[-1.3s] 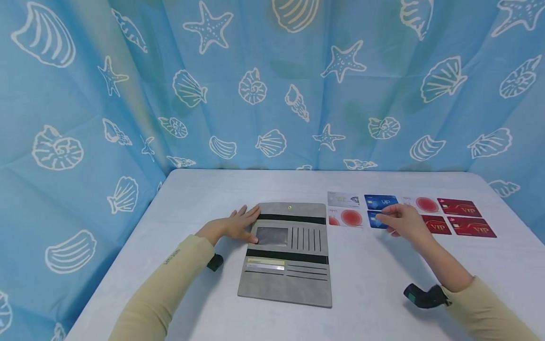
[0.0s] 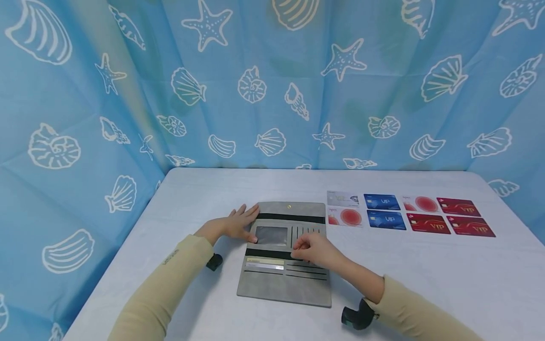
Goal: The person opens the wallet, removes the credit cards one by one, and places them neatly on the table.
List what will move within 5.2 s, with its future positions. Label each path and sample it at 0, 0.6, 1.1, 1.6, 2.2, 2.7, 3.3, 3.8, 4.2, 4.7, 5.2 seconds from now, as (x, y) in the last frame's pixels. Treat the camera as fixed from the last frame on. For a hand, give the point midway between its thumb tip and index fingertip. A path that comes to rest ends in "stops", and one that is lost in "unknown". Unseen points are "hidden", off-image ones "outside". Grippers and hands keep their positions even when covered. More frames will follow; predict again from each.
silver VIP card: (264, 267) (264, 267) (264, 267) (264, 267) (265, 260) (266, 259) (275, 245) (296, 237) (308, 238) (324, 238) (337, 238)
right hand: (296, 250) (286, 263) (286, 264) (285, 264) (285, 253) (285, 255) (293, 239) (313, 230) (325, 229) (339, 230) (351, 231)

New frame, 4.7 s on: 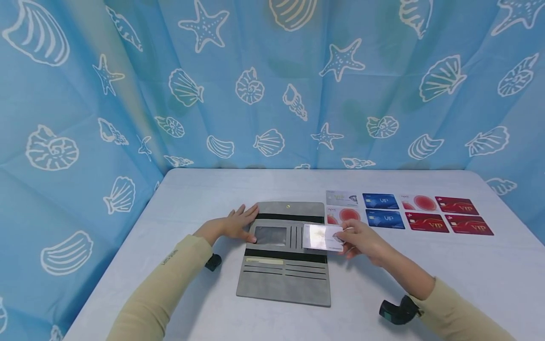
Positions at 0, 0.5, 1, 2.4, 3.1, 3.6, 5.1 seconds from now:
silver VIP card: (323, 238) (335, 238) (346, 240) stops
right hand: (338, 229) (350, 231) (360, 233) (354, 237) (356, 237) (356, 237) (305, 246)

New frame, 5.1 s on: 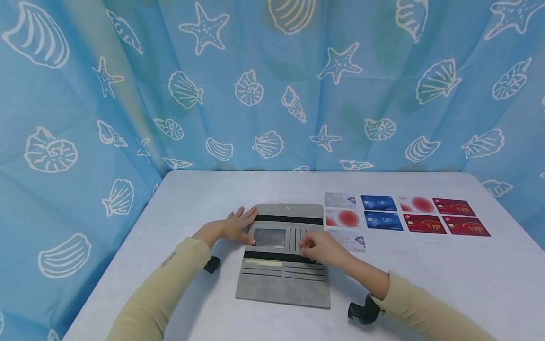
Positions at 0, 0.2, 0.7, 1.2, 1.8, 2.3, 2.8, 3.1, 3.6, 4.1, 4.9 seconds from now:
gold VIP card: (263, 263) (263, 263) (263, 263) (263, 263) (263, 262) (264, 259) (264, 256) (264, 256) (264, 254) (274, 248) (298, 249)
right hand: (304, 248) (293, 256) (285, 264) (283, 264) (284, 261) (283, 253) (283, 250) (282, 254) (282, 249) (293, 241) (315, 240)

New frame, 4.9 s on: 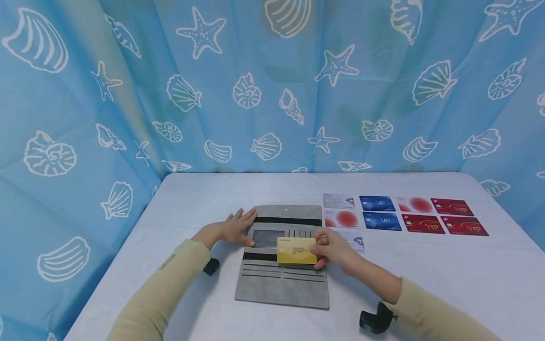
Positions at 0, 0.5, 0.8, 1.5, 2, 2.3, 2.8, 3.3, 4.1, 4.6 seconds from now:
gold VIP card: (297, 250) (319, 241) (334, 235) (373, 231) (386, 236) (388, 240) stops
right hand: (314, 241) (334, 231) (348, 227) (384, 223) (399, 227) (402, 230) (401, 234) (399, 237) stops

